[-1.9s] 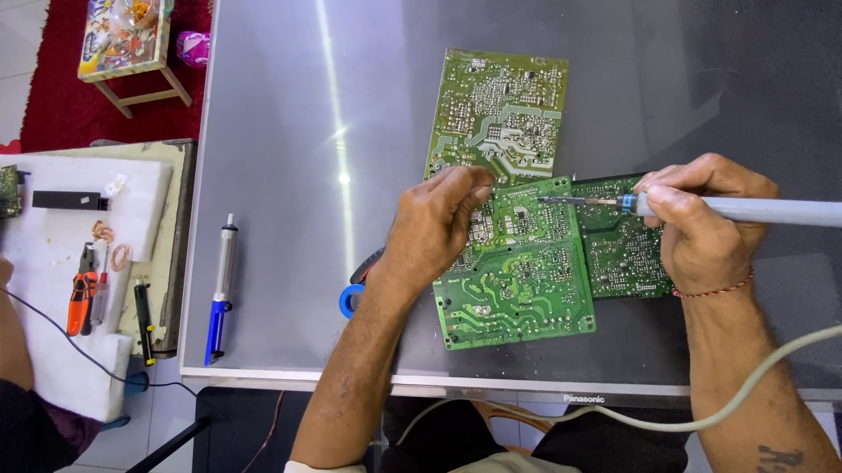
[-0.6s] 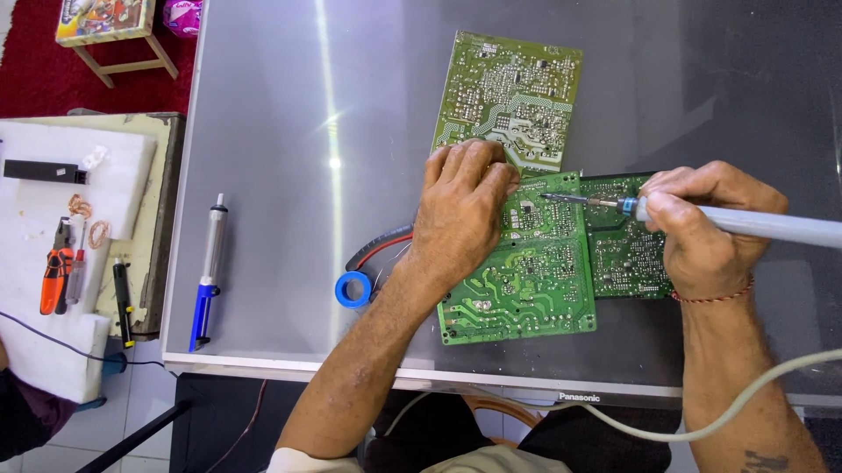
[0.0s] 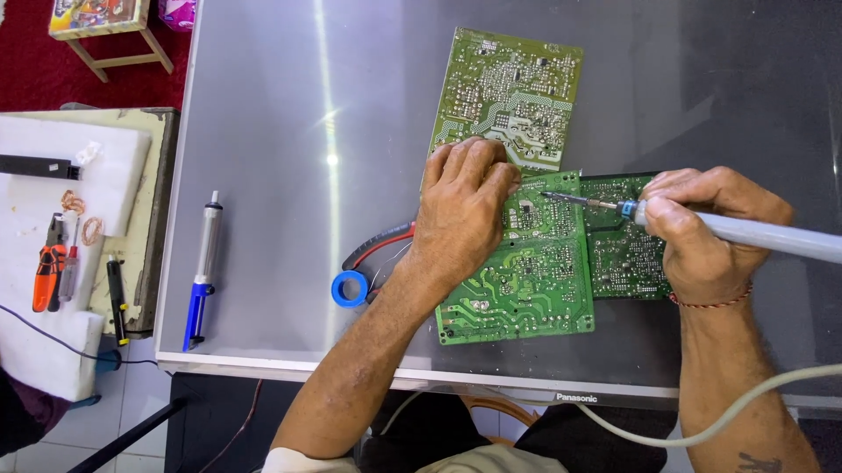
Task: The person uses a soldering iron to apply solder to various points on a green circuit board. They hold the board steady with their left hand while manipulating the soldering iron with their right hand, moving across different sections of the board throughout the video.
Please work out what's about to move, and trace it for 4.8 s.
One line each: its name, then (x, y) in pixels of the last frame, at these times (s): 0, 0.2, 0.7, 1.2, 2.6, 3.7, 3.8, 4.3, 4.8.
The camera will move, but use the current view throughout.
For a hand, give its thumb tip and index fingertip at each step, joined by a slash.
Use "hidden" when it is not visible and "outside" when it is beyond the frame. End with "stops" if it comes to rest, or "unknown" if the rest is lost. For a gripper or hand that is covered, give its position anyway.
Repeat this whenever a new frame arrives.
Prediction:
thin silver solder wire: (375, 275) (376, 274) (376, 274) (376, 274) (378, 271) (386, 263) stops

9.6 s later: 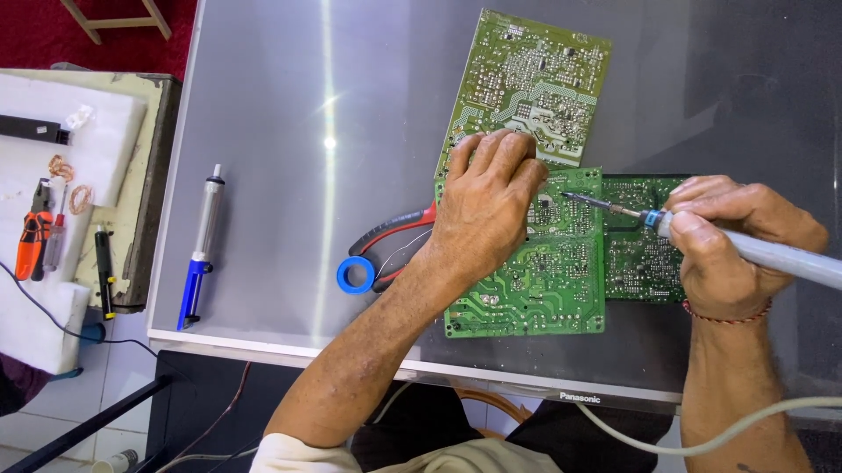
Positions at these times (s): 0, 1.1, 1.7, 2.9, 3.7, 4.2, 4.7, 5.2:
soldering iron with grey-blue handle: (710, 236) (724, 224) (734, 222) (794, 316) (786, 233) (787, 153) (713, 203) (702, 203)
thin silver solder wire: (404, 246) (388, 260) hidden hidden hidden hidden hidden hidden
left hand: (531, 174)/(538, 171) (530, 167)/(532, 164) (524, 178)/(520, 169) (506, 170)/(503, 168) (484, 155)/(486, 155) (501, 163)/(502, 158) (527, 173)/(522, 166) (540, 167)/(534, 165)
right hand: (682, 217)/(690, 224) (728, 220)/(731, 215) (733, 214)/(734, 210) (794, 300)/(781, 292) (828, 223)/(816, 248) (836, 159)/(817, 173) (732, 187)/(750, 197) (718, 184)/(739, 198)

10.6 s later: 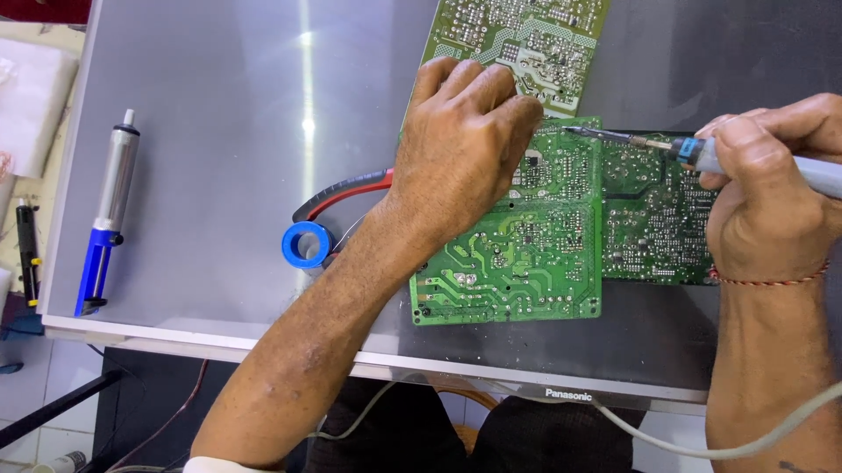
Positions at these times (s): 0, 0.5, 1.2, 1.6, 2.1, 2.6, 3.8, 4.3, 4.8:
soldering iron with grey-blue handle: (713, 155) (713, 158) (709, 156) (706, 155) (709, 156) (705, 158) (698, 159) stops
right hand: (735, 130)/(744, 144) (729, 127)/(744, 144) (731, 129)/(746, 142) (726, 131)/(742, 150) (731, 132)/(751, 152) (729, 136)/(737, 153) (726, 135)/(728, 157) stops

